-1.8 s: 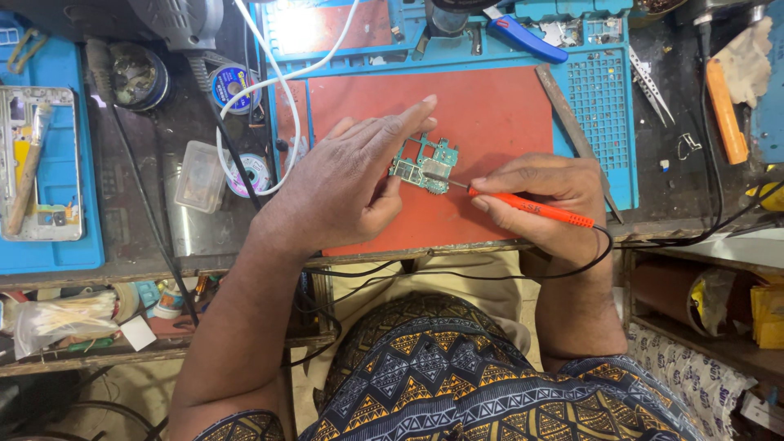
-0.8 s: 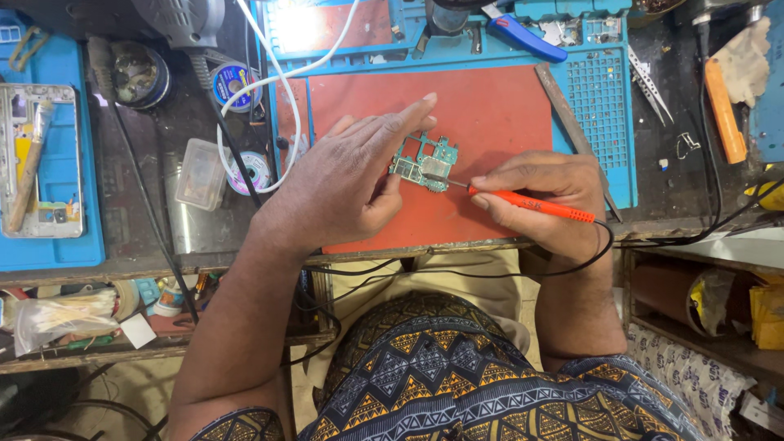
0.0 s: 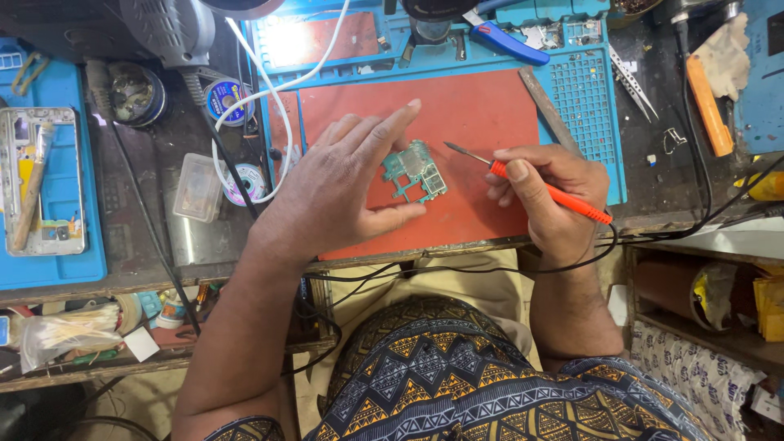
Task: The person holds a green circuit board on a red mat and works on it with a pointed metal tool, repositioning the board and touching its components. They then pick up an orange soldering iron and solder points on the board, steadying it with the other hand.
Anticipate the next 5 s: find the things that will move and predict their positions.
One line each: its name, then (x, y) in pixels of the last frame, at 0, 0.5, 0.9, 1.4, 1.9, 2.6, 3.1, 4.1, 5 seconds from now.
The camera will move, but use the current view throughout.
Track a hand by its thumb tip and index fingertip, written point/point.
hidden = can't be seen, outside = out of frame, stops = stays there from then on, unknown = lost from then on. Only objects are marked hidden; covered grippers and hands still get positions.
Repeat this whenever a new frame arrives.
green circuit board: (414, 170) (420, 170) (429, 171) (437, 172) stops
orange soldering iron: (539, 189) (529, 197) (513, 226) (510, 228) (509, 223) (506, 231) (508, 221) (510, 216) (507, 227)
left hand: (411, 213)/(409, 99) (423, 203)/(407, 90) (413, 213)/(420, 100) (402, 184)/(427, 118) stops
right hand: (514, 162)/(503, 158) (498, 172)/(492, 162) (474, 203)/(476, 185) (475, 218)/(478, 199) (471, 218)/(473, 200) (470, 219)/(471, 201) (471, 216)/(474, 198) (475, 207)/(478, 189) (468, 220)/(470, 203)

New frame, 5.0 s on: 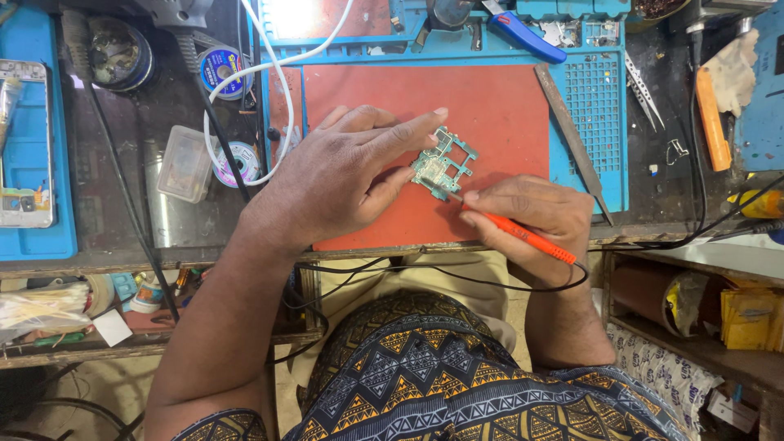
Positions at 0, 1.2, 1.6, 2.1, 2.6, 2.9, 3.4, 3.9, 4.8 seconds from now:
green circuit board: (442, 163) (431, 182) (434, 185) stops
orange soldering iron: (507, 227) (539, 218) (504, 226) (508, 219) (515, 210) (511, 217) (515, 208) (510, 214) (510, 221)
left hand: (409, 175)/(439, 110) (400, 207)/(445, 94) (401, 204)/(438, 86) (402, 198)/(434, 79) stops
right hand: (468, 217)/(472, 199) (500, 202)/(500, 186) (467, 221)/(467, 197) (468, 210)/(470, 189) (474, 209)/(475, 186) (475, 206)/(477, 185) (477, 204)/(476, 183) (475, 206)/(475, 184) (472, 215)/(470, 193)

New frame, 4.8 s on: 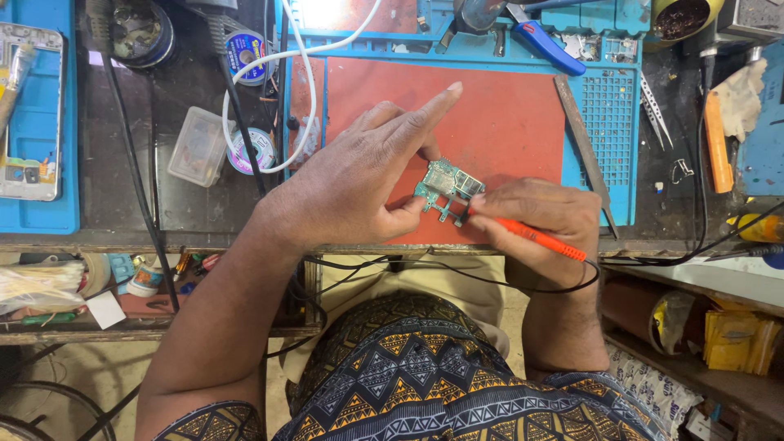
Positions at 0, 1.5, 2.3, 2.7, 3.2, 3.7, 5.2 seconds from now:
left hand: (415, 199)/(451, 78) (414, 197)/(452, 81) (415, 198)/(452, 80) (414, 198)/(452, 80) (415, 199)/(450, 80) (409, 205)/(448, 83) (400, 205)/(435, 84)
right hand: (479, 219)/(480, 197) (477, 219)/(479, 198) (477, 221)/(476, 198) (480, 217)/(480, 195) (481, 213)/(483, 192) (477, 215)/(477, 193) (461, 218)/(465, 198)

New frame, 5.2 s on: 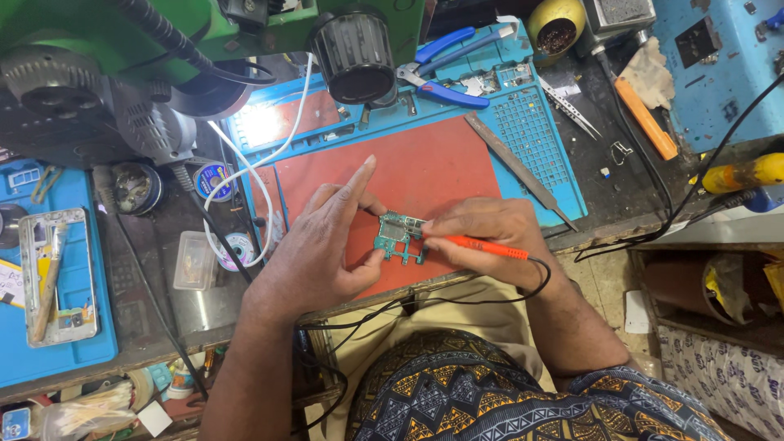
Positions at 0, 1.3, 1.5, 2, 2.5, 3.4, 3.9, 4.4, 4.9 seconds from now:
orange soldering iron: (472, 244) (471, 246) (471, 252) (470, 245) (472, 247) (468, 253) (467, 257) (468, 258) (495, 232)
right hand: (434, 255)/(430, 236) (437, 257)/(429, 238) (435, 257)/(427, 238) (433, 257)/(427, 238) (436, 256)/(429, 237) (434, 258)/(428, 242) (430, 265)/(426, 245) (434, 266)/(429, 247) (459, 223)/(453, 215)

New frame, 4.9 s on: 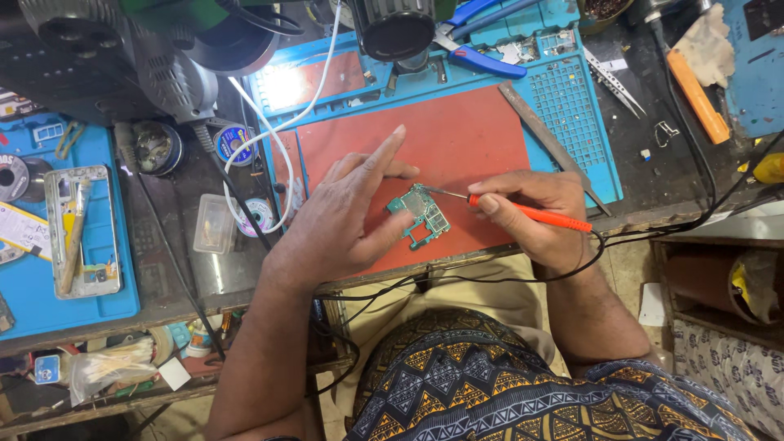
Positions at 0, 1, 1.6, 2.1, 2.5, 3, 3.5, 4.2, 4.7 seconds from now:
green circuit board: (418, 216) (406, 197) stops
orange soldering iron: (522, 211) (504, 215) (494, 217) (492, 222) (490, 222) (491, 216) stops
right hand: (485, 199)/(479, 190) (475, 214)/(466, 192) (463, 215)/(461, 196) (463, 215)/(460, 196) (461, 218)/(457, 196) (461, 217)/(456, 195) (459, 216)/(455, 196) (463, 213)/(459, 193) (465, 210)/(462, 191)

